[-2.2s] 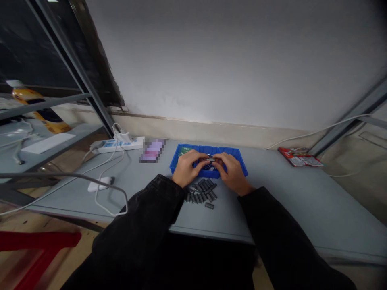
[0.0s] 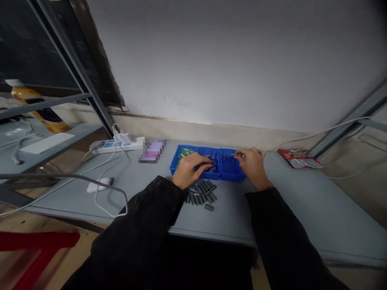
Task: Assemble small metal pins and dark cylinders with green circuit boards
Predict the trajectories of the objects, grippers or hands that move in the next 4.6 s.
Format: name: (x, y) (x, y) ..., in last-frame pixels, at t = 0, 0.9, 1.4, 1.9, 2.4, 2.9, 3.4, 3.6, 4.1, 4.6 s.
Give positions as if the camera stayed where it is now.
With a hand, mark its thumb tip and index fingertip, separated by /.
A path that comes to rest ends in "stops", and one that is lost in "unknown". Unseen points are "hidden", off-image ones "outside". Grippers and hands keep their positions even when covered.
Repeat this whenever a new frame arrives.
small dark cylinder: hidden hidden (199, 187) (213, 162) (213, 165) stops
right hand: (235, 152)/(235, 155) (198, 193)/(204, 188) (199, 189)/(200, 190) (217, 163)/(216, 159) (213, 168)/(212, 165) stops

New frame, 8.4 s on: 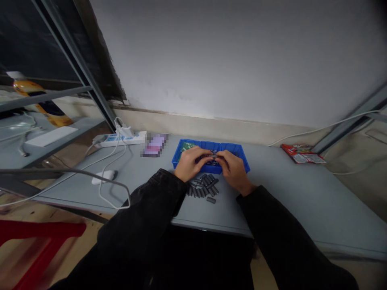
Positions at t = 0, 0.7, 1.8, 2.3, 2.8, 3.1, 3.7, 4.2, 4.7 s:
small dark cylinder: (215, 156) (214, 157) (215, 157) (229, 146) hidden hidden hidden hidden hidden
left hand: (212, 158)/(213, 155) (213, 159)/(213, 155) (213, 159)/(213, 155) (213, 163)/(215, 162) (220, 187)/(219, 181) (219, 185)/(220, 180) (221, 182)/(223, 179) (215, 166)/(214, 160) (213, 161)/(215, 156)
right hand: (218, 159)/(214, 157) (218, 158)/(213, 158) (217, 159)/(213, 157) (232, 147)/(230, 146) (240, 148)/(237, 145) (237, 147)/(235, 148) (226, 152)/(225, 148) (215, 162)/(213, 158) (218, 160)/(216, 159)

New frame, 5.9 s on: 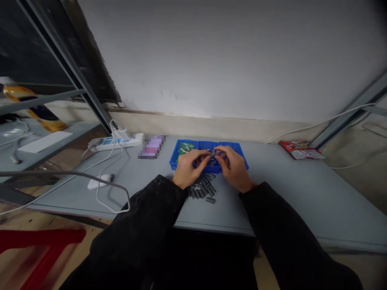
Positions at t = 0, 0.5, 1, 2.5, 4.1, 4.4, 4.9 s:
small dark cylinder: (213, 154) (210, 158) (210, 159) (220, 150) hidden hidden hidden
left hand: (210, 159)/(211, 154) (211, 161)/(212, 156) (212, 161)/(212, 156) (208, 157)/(209, 155) (214, 176)/(218, 176) (214, 168)/(210, 160) (211, 162)/(212, 157)
right hand: (218, 157)/(214, 150) (215, 159)/(211, 161) (215, 159)/(211, 158) (225, 151)/(221, 152) (226, 149)/(225, 151) (212, 162)/(218, 170) (213, 159)/(213, 160)

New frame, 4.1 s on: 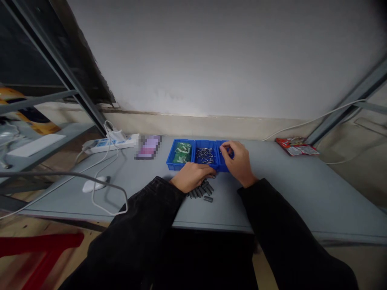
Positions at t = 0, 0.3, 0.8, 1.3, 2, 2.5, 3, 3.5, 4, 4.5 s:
small dark cylinder: hidden (209, 162) (209, 158) stops
left hand: (211, 176)/(215, 175) (211, 167)/(207, 160) (208, 161)/(209, 156) (207, 159)/(208, 155) stops
right hand: (222, 147)/(222, 150) (209, 161)/(215, 169) (210, 158)/(210, 159) (215, 156)/(209, 156) (212, 157)/(212, 163) (212, 158)/(210, 157) (211, 159)/(209, 152) (212, 158)/(209, 158) stops

